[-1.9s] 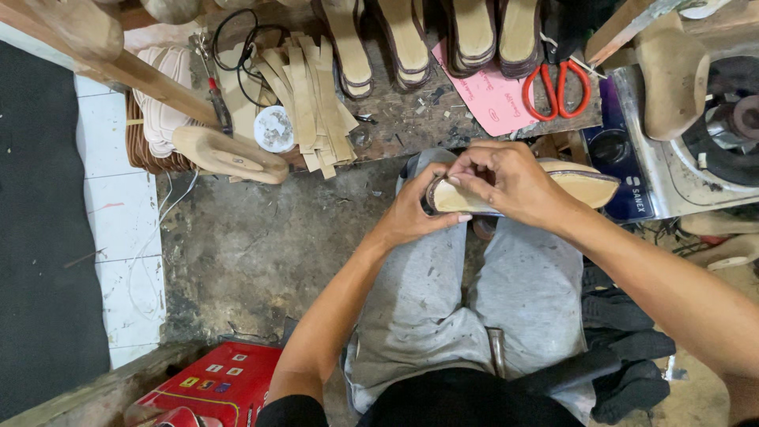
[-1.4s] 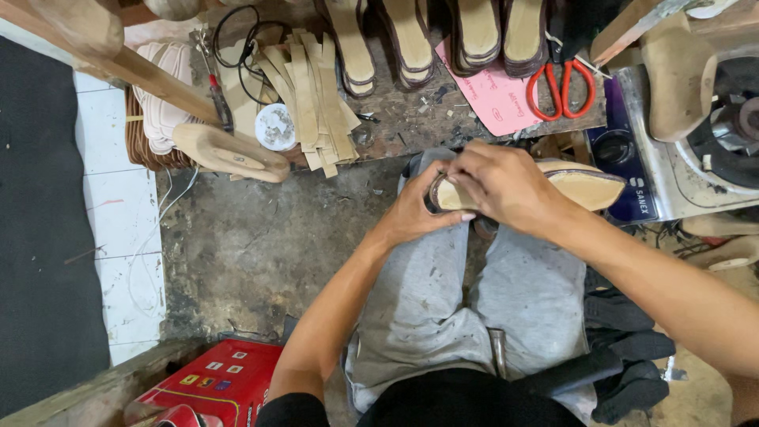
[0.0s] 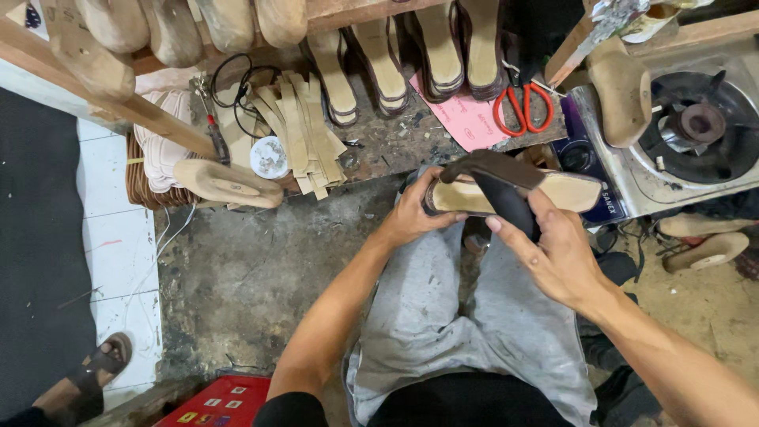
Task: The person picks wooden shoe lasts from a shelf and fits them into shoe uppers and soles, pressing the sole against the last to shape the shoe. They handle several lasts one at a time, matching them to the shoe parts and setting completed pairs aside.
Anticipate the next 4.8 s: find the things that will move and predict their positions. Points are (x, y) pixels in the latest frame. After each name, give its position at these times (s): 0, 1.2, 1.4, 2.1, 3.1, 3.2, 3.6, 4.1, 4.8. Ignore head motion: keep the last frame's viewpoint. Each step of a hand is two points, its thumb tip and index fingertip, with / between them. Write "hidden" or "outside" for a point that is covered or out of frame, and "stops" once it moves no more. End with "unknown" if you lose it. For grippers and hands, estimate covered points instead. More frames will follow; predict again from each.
wooden shoe last with attached insole: (522, 193) (509, 194) (515, 199) (543, 232) (507, 115) (433, 74) outside outside outside
black-handled cobbler's hammer: (504, 199) (509, 235) (537, 357) hidden hidden hidden hidden hidden (527, 392)
left hand: (462, 218)/(454, 177) (458, 218)/(450, 176) (470, 210)/(493, 181) (574, 224)/(552, 133) (557, 208)/(471, 131) (476, 156)/(400, 97) outside outside (444, 229)/(427, 190)
right hand: (496, 225)/(506, 197) (509, 265)/(511, 233) (555, 347)/(554, 338) (508, 305)/(578, 274) (505, 237)/(602, 161) (487, 239)/(584, 181) (485, 239)/(500, 198) (480, 233)/(480, 205) (499, 237)/(497, 220)

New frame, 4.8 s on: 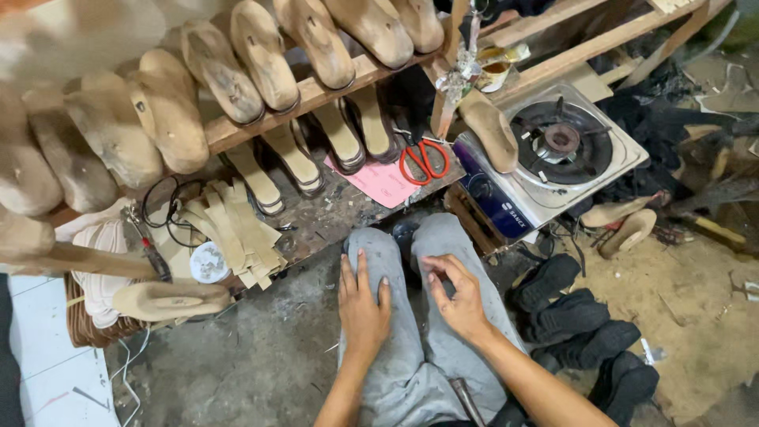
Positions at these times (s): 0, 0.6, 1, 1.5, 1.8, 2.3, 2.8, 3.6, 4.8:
left hand: (385, 282)/(359, 252) (392, 278)/(370, 247) (400, 270)/(393, 240) (391, 271)/(385, 241) (397, 266)/(391, 238) (391, 267)/(382, 238) (383, 268)/(373, 241) (389, 271)/(378, 244) (386, 274)/(374, 247)
right hand: (432, 275)/(425, 262) (478, 214)/(474, 197) outside unknown

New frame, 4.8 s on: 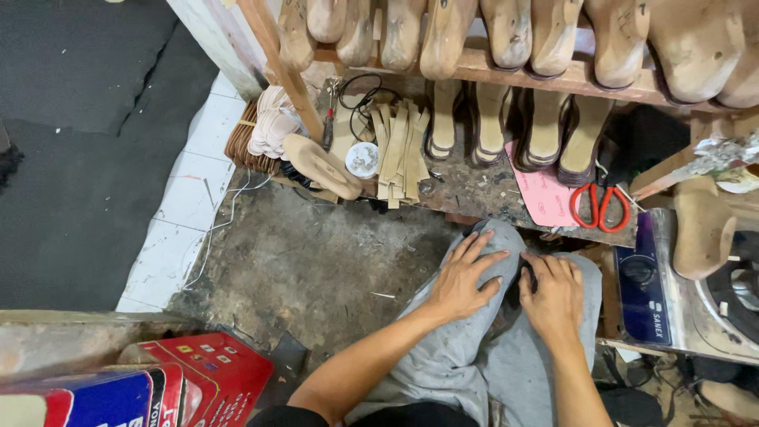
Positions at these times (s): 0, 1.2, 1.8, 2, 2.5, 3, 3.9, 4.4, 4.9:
pale bare wooden shoe last: outside outside outside outside outside outside outside outside (737, 426)
left hand: (498, 282)/(506, 253) (495, 283)/(504, 255) (466, 280)/(476, 252) (455, 281)/(463, 249) (441, 292)/(436, 250) outside unknown
right hand: (524, 272)/(525, 254) (520, 275)/(523, 258) (489, 274)/(493, 254) (476, 272)/(479, 254) (456, 271)/(457, 251) outside (741, 426)/outside outside outside/(702, 408)

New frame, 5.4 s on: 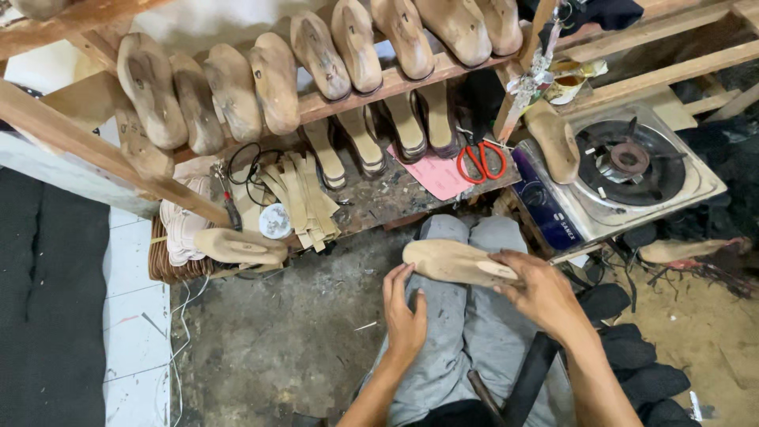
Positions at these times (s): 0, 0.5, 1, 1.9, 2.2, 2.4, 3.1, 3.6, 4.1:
pale bare wooden shoe last: (460, 263) (448, 255) (439, 247) (445, 250) (447, 251) (451, 253) (469, 258) (510, 263) (507, 281)
tan insole with brown edging: (325, 152) (325, 152) (325, 152) (318, 143) (323, 149) (331, 168) (390, 257) (380, 276) hidden
left hand: (420, 292)/(414, 266) (419, 274)/(392, 245) (412, 262)/(395, 238) (341, 158)/(312, 146) (327, 145)/(298, 139) (354, 215)/(335, 186) (364, 253)/(369, 241) (392, 291)/(387, 287) (397, 275)/(392, 272)
right hand: (498, 289)/(493, 255) (482, 283)/(482, 249) (470, 279)/(474, 247) (481, 280)/(486, 250) (483, 282)/(489, 250) (484, 282)/(485, 250) (492, 300)/(492, 254) (526, 311)/(541, 269) (521, 323)/(533, 285)

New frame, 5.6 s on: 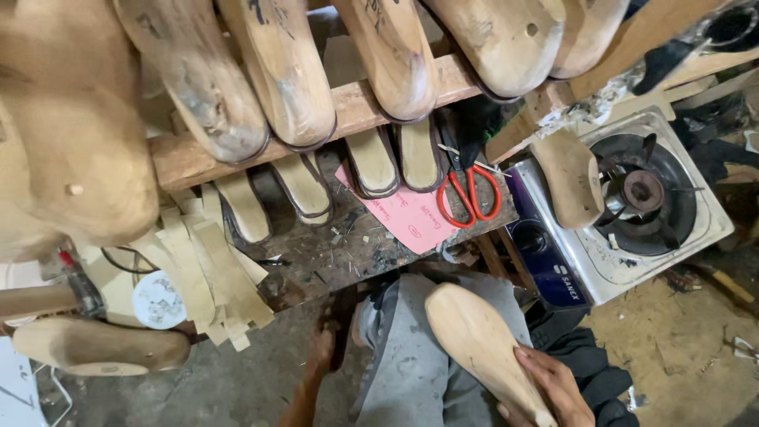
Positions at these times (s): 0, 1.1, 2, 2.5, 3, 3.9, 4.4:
pale bare wooden shoe last: (486, 350) (445, 394) outside (402, 371) (394, 352) outside (487, 370)
tan insole with brown edging: (342, 318) (378, 418) (395, 417) hidden hidden (420, 361) (482, 352)
left hand: (336, 317)/(335, 299) (333, 411)/(369, 330) outside/(464, 411) (356, 335)/(415, 297) (341, 306)/(399, 277) outside/(466, 341) (521, 410)/(504, 327)
right hand: (513, 394)/(521, 354) outside/(463, 394) outside outside/(484, 418) outside/(460, 381) outside/(455, 411) outside/(523, 371)

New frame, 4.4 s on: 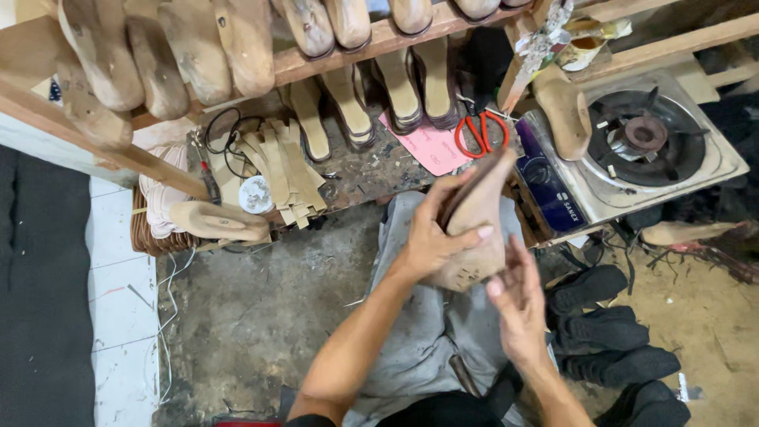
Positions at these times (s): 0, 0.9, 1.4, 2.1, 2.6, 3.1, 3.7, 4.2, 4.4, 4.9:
black-handled cobbler's hammer: (503, 391) (503, 391) (503, 391) (503, 391) (503, 391) (503, 391) (503, 391) (503, 391) (503, 391) (461, 277)
pale bare wooden shoe last: (474, 225) (460, 227) (425, 229) (431, 225) (436, 227) (438, 227) (447, 222) (445, 220) (445, 223) (448, 226)
tan insole with brown edging: (465, 196) (455, 218) (421, 219) (425, 217) (431, 217) (432, 217) (443, 217) stops
left hand: (491, 235)/(478, 173) (407, 217)/(394, 186) (403, 243)/(387, 208) (394, 251)/(379, 215) (399, 247)/(384, 211) (405, 244)/(389, 207) stops
right hand: (497, 290)/(514, 252) (482, 253)/(439, 217) (461, 212)/(433, 197) (391, 159)/(387, 156) (397, 159)/(395, 148) (393, 207)/(389, 203) (393, 207)/(392, 203) (390, 226)/(384, 208) (431, 286)/(430, 265) (489, 302)/(480, 267)

